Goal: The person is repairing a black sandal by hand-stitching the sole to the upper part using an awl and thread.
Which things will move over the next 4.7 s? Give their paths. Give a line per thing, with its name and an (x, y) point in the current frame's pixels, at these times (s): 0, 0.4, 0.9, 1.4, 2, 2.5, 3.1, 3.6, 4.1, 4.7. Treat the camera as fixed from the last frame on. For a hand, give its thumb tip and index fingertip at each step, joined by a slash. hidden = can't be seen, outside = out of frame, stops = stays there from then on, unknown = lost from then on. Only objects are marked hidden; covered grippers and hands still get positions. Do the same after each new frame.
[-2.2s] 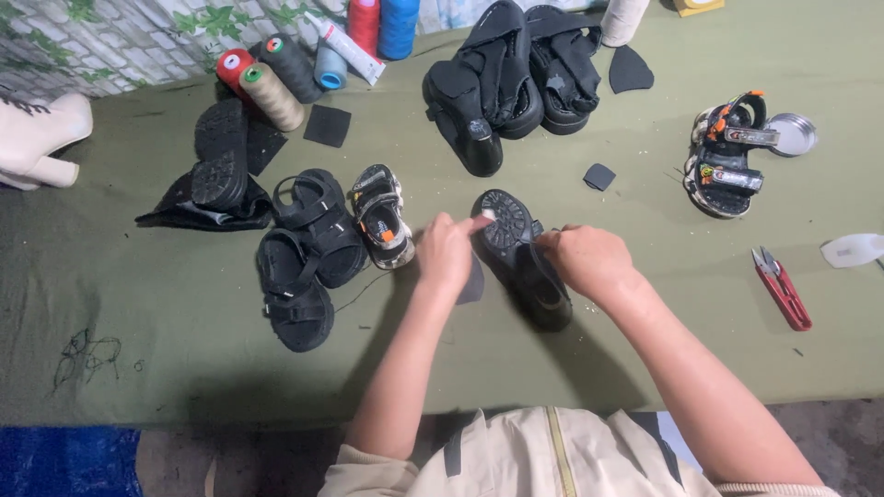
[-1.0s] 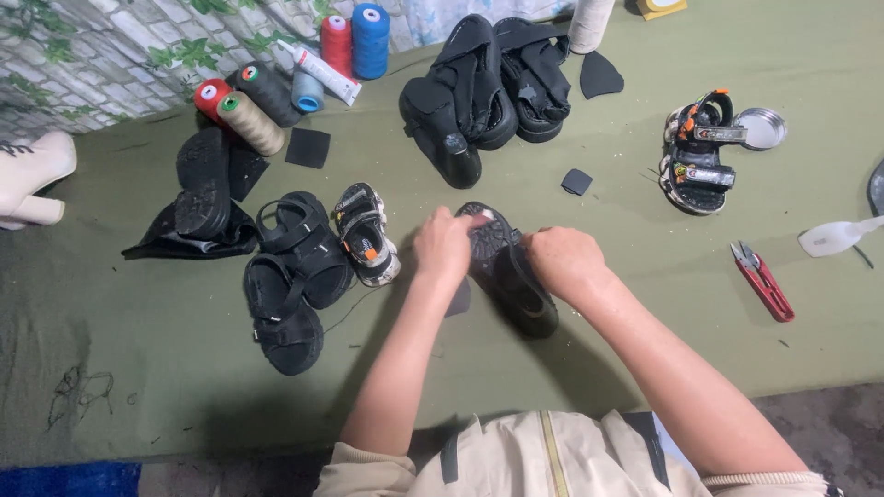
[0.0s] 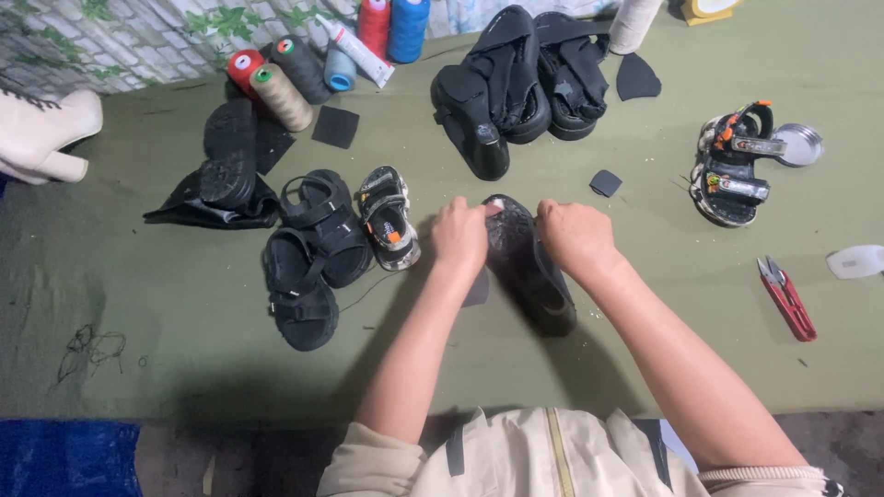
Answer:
brown stick tool with white tip: (488, 210) (480, 250) (479, 261) (477, 261) (493, 264) (456, 237) (498, 207) (514, 227) (504, 260) (501, 263)
awl with pale handle: hidden hidden hidden hidden hidden hidden hidden (568, 228) (584, 237) (582, 243)
left hand: (483, 214)/(482, 218) (469, 262)/(477, 256) (468, 273)/(476, 267) (466, 273)/(474, 266) (484, 278)/(489, 266) (449, 252)/(453, 236) (488, 215)/(496, 208) (510, 225)/(510, 236) (511, 258)/(501, 265) (489, 280)/(495, 262)
right hand: (550, 224)/(551, 223) (551, 252)/(550, 243) (559, 259)/(555, 247) (561, 260)/(556, 251) (557, 258)/(552, 252) (566, 261)/(565, 251) (552, 231)/(552, 224) (577, 238)/(575, 226) (592, 249)/(590, 236) (585, 260)/(580, 247)

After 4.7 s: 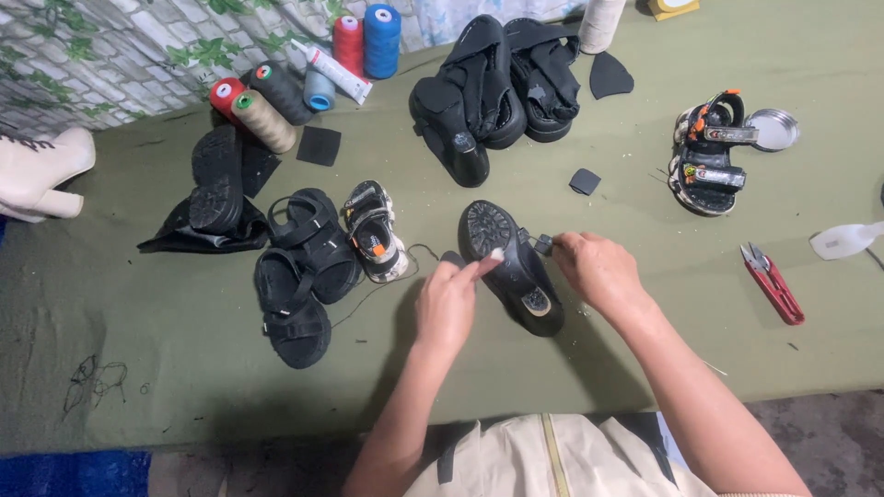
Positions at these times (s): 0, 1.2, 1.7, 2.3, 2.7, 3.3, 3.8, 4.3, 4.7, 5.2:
brown stick tool with white tip: (481, 268) hidden (509, 234) (507, 263) (517, 280) (485, 299) (401, 299) (399, 283) (376, 320) (376, 320)
awl with pale handle: (559, 243) (603, 244) (576, 268) (561, 273) (568, 282) (573, 277) (557, 274) (555, 267) (530, 259) (549, 251)
black oval rubber sole piece: (452, 261) (452, 261) (452, 261) (452, 261) (452, 261) (452, 261) (452, 261) (452, 261) (461, 282) (453, 290)
left hand: (470, 285)/(475, 267) (525, 225)/(524, 228) (486, 241)/(481, 240) (471, 281)/(478, 274) (480, 297)/(487, 286) (471, 316)/(477, 301) (407, 320)/(403, 302) (407, 304)/(402, 286) (480, 299)/(457, 263) (446, 282)/(435, 255)
right hand: (562, 259)/(558, 246) (610, 259)/(603, 240) (582, 280)/(578, 267) (564, 284)/(557, 268) (574, 295)/(564, 283) (580, 295)/(576, 270) (557, 292)/(557, 268) (555, 282)/(554, 260) (532, 270)/(530, 247) (553, 265)/(552, 245)

